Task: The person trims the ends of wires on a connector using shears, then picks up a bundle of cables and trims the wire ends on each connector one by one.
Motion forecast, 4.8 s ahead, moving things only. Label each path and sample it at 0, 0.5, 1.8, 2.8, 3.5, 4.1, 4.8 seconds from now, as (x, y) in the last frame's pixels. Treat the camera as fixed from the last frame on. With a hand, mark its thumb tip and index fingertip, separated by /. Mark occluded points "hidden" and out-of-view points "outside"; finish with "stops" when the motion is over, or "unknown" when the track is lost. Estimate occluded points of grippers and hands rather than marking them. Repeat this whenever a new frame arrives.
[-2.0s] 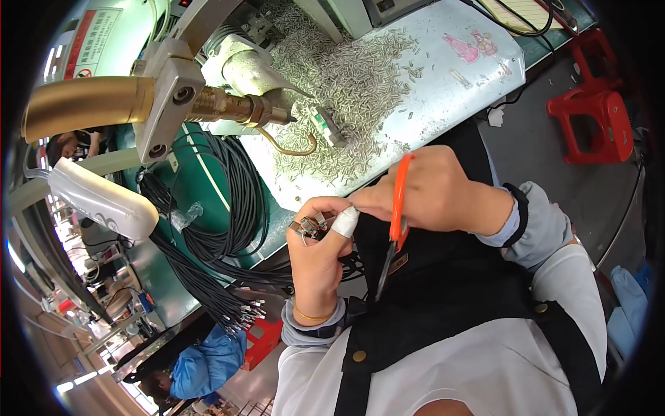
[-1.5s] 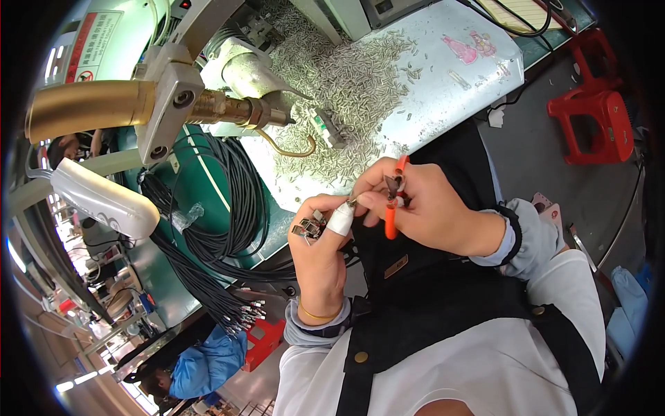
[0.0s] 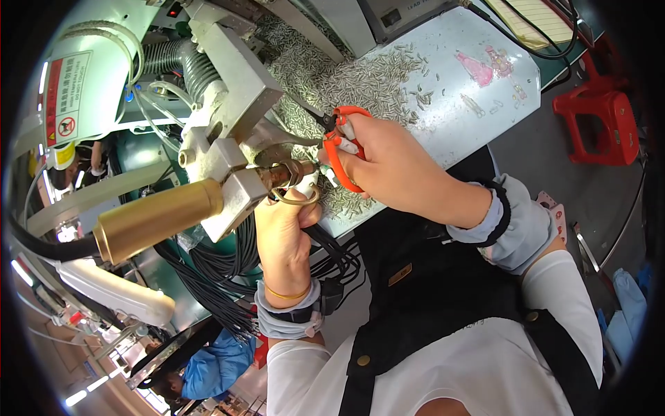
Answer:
orange-handled shears: (337, 135) (372, 163) (390, 214) (397, 223) (389, 231) (348, 138) (336, 137)
bundle of black cables with connectors: (247, 264) (257, 305) (277, 308) (279, 306) (276, 305) (254, 286) (245, 273)
left hand: (303, 180)/(305, 166) (319, 214)/(319, 190) (359, 245)/(358, 244) (357, 244)/(348, 235) (347, 240)/(337, 230) (307, 173)/(305, 166) (306, 180)/(305, 171)
right hand: (335, 153)/(346, 150) (353, 170)/(361, 166) (364, 227)/(379, 253) (376, 229)/(373, 224) (380, 243)/(405, 228) (344, 158)/(356, 163) (337, 153)/(350, 153)

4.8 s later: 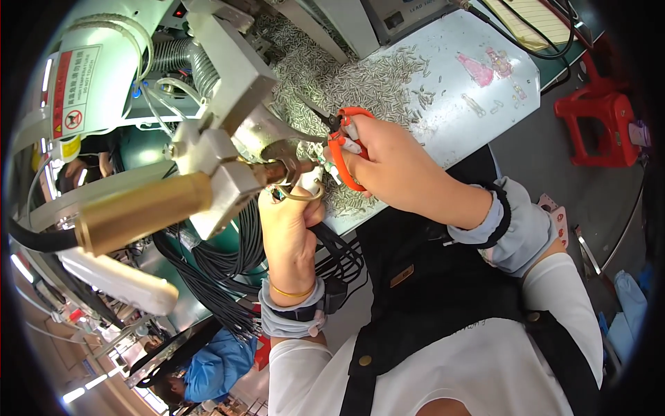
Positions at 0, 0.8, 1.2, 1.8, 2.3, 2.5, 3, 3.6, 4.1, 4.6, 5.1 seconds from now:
orange-handled shears: (340, 135) (397, 206) (384, 222) (364, 255) (368, 233) (375, 236) (408, 242) (400, 228) (391, 231) (344, 133) (343, 137)
bundle of black cables with connectors: (247, 268) (277, 302) (281, 305) (277, 251) (261, 205) (259, 205) (259, 279) (277, 304) (271, 298) (252, 268) (245, 265)
left hand: (309, 178)/(308, 169) (366, 239)/(365, 225) (351, 242)/(343, 235) (342, 257)/(342, 243) (353, 246)/(347, 243) (349, 239)/(341, 234) (361, 234)/(351, 227) (356, 242)/(344, 234) (337, 219)/(333, 211) (309, 172)/(311, 163) (306, 176)/(310, 165)
right hand: (341, 151)/(354, 152) (375, 223)/(377, 218) (369, 239)/(370, 234) (372, 245)/(360, 235) (372, 241)/(377, 233) (376, 241)/(379, 233) (383, 236)/(382, 223) (383, 246)/(404, 229) (379, 248)/(402, 242) (337, 153)/(351, 154) (337, 154)/(357, 155)

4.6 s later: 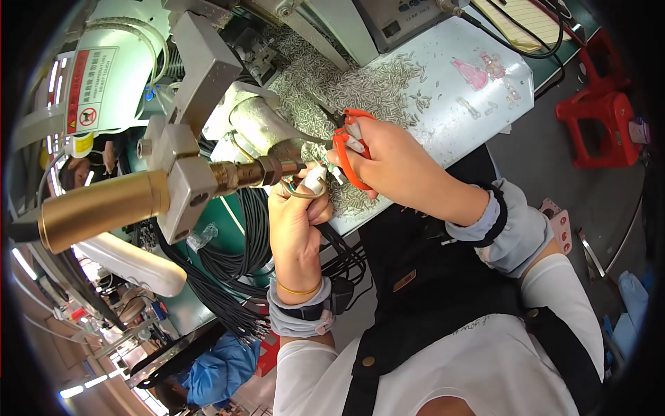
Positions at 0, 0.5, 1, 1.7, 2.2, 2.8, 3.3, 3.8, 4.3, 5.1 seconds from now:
orange-handled shears: (344, 137) (343, 141) (388, 153) (396, 214) (401, 245) (400, 252) (394, 222) (395, 238) (389, 241) (340, 136)
bundle of black cables with connectors: (256, 266) (249, 263) (264, 301) (279, 303) (279, 304) (282, 303) (284, 301) (282, 300) (277, 298) (248, 259)
left hand: (311, 174)/(314, 167) (308, 178)/(313, 169) (338, 217)/(337, 201) (361, 240)/(360, 238) (358, 242)/(349, 234) (358, 241)/(352, 234) (357, 243)/(347, 237) (352, 248)/(340, 238) (347, 235)/(340, 227) (310, 180)/(311, 165)
right hand: (338, 156)/(352, 158) (338, 158)/(357, 159) (367, 167)/(378, 161) (372, 244)/(390, 254) (381, 231)/(372, 223) (381, 230)/(375, 225) (373, 232)/(373, 226) (384, 257)/(407, 237) (379, 254)/(400, 249) (330, 157)/(351, 156)

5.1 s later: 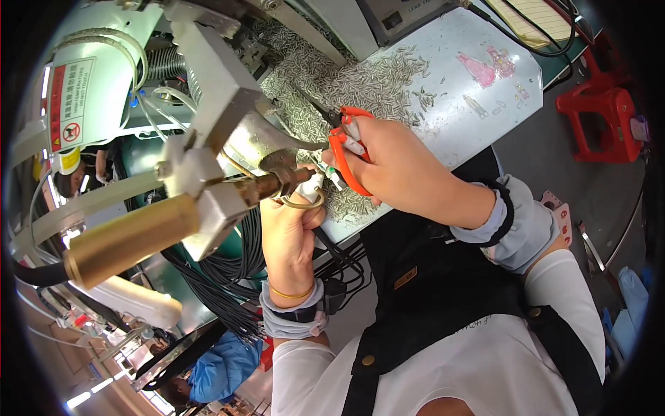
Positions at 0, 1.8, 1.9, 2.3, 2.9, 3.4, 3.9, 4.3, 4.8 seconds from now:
orange-handled shears: (341, 135) (401, 261) (398, 263) (403, 218) (399, 232) (394, 244) (391, 239) (345, 139) (340, 139)
bundle of black cables with connectors: (247, 268) (281, 309) (281, 309) (284, 309) (286, 306) (283, 308) (278, 305) (262, 290) (254, 269)
left hand: (309, 183)/(310, 167) (357, 259)/(348, 242) (359, 256)/(349, 240) (359, 255)/(325, 240) (361, 249)/(355, 242) (352, 254)/(339, 251) (338, 226)/(333, 217) (311, 179)/(310, 170) (309, 180)/(311, 171)
right hand: (331, 158)/(352, 157) (380, 250)/(373, 236) (382, 249)/(372, 238) (381, 246)/(373, 235) (379, 233)/(378, 230) (382, 257)/(406, 240) (379, 254)/(399, 244) (350, 155)/(356, 160) (346, 155)/(353, 156)

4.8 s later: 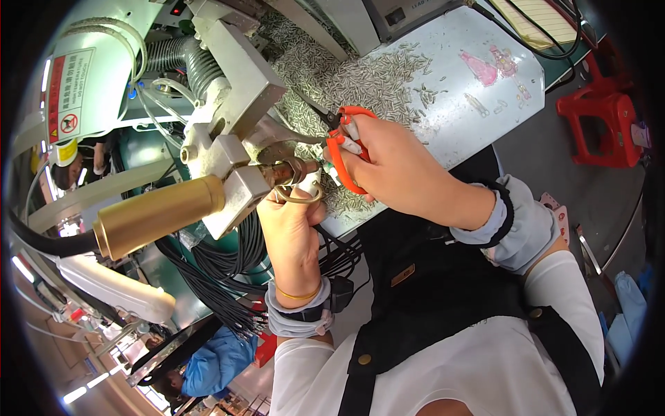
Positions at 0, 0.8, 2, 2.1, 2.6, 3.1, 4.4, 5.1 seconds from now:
orange-handled shears: (339, 135) (369, 241) (392, 223) (397, 225) (383, 234) (347, 135) (378, 221) (403, 258)
bundle of black cables with connectors: (249, 264) (277, 306) (279, 305) (280, 305) (274, 303) (258, 287) (277, 305) (275, 307)
left hand: (306, 175)/(309, 167) (360, 233)/(356, 214) (356, 248)/(344, 239) (357, 245)/(341, 232) (345, 242)/(333, 233) (311, 176)/(309, 164) (369, 236)/(368, 226) (348, 253)/(345, 233)
right hand: (344, 151)/(352, 152) (364, 216)/(367, 207) (375, 231)/(373, 228) (374, 231)/(376, 226) (374, 245)/(405, 236) (344, 151)/(361, 158) (367, 230)/(374, 214) (368, 244)/(354, 237)

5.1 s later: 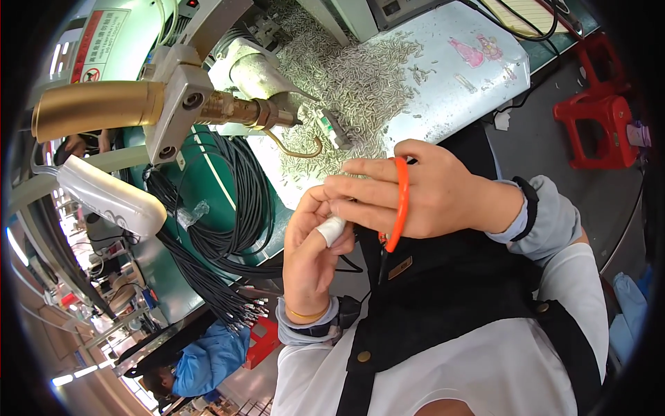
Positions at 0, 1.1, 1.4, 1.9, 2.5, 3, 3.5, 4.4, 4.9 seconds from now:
orange-handled shears: (398, 220) (407, 203) (401, 201) (397, 205) (401, 194) (343, 108) (344, 111) (362, 242) (276, 238)
bundle of black cables with connectors: (266, 270) (272, 268) (273, 268) (272, 269) (264, 267) (245, 235) (247, 237) (242, 235) (203, 231)
left hand: (344, 219)/(341, 199) (356, 211)/(336, 189) (361, 215)/(346, 203) (348, 217)/(337, 204) (327, 169)/(323, 160) (309, 145)/(307, 146) (313, 151)/(311, 146) (222, 200)/(218, 195) (187, 202)/(193, 189)
right hand: (363, 206)/(350, 196) (371, 196)/(371, 189) (372, 197)/(371, 189) (377, 221)/(396, 203) (371, 197)/(385, 206) (337, 124)/(345, 126) (337, 124)/(357, 126) (354, 246)/(350, 244) (251, 237)/(243, 227)

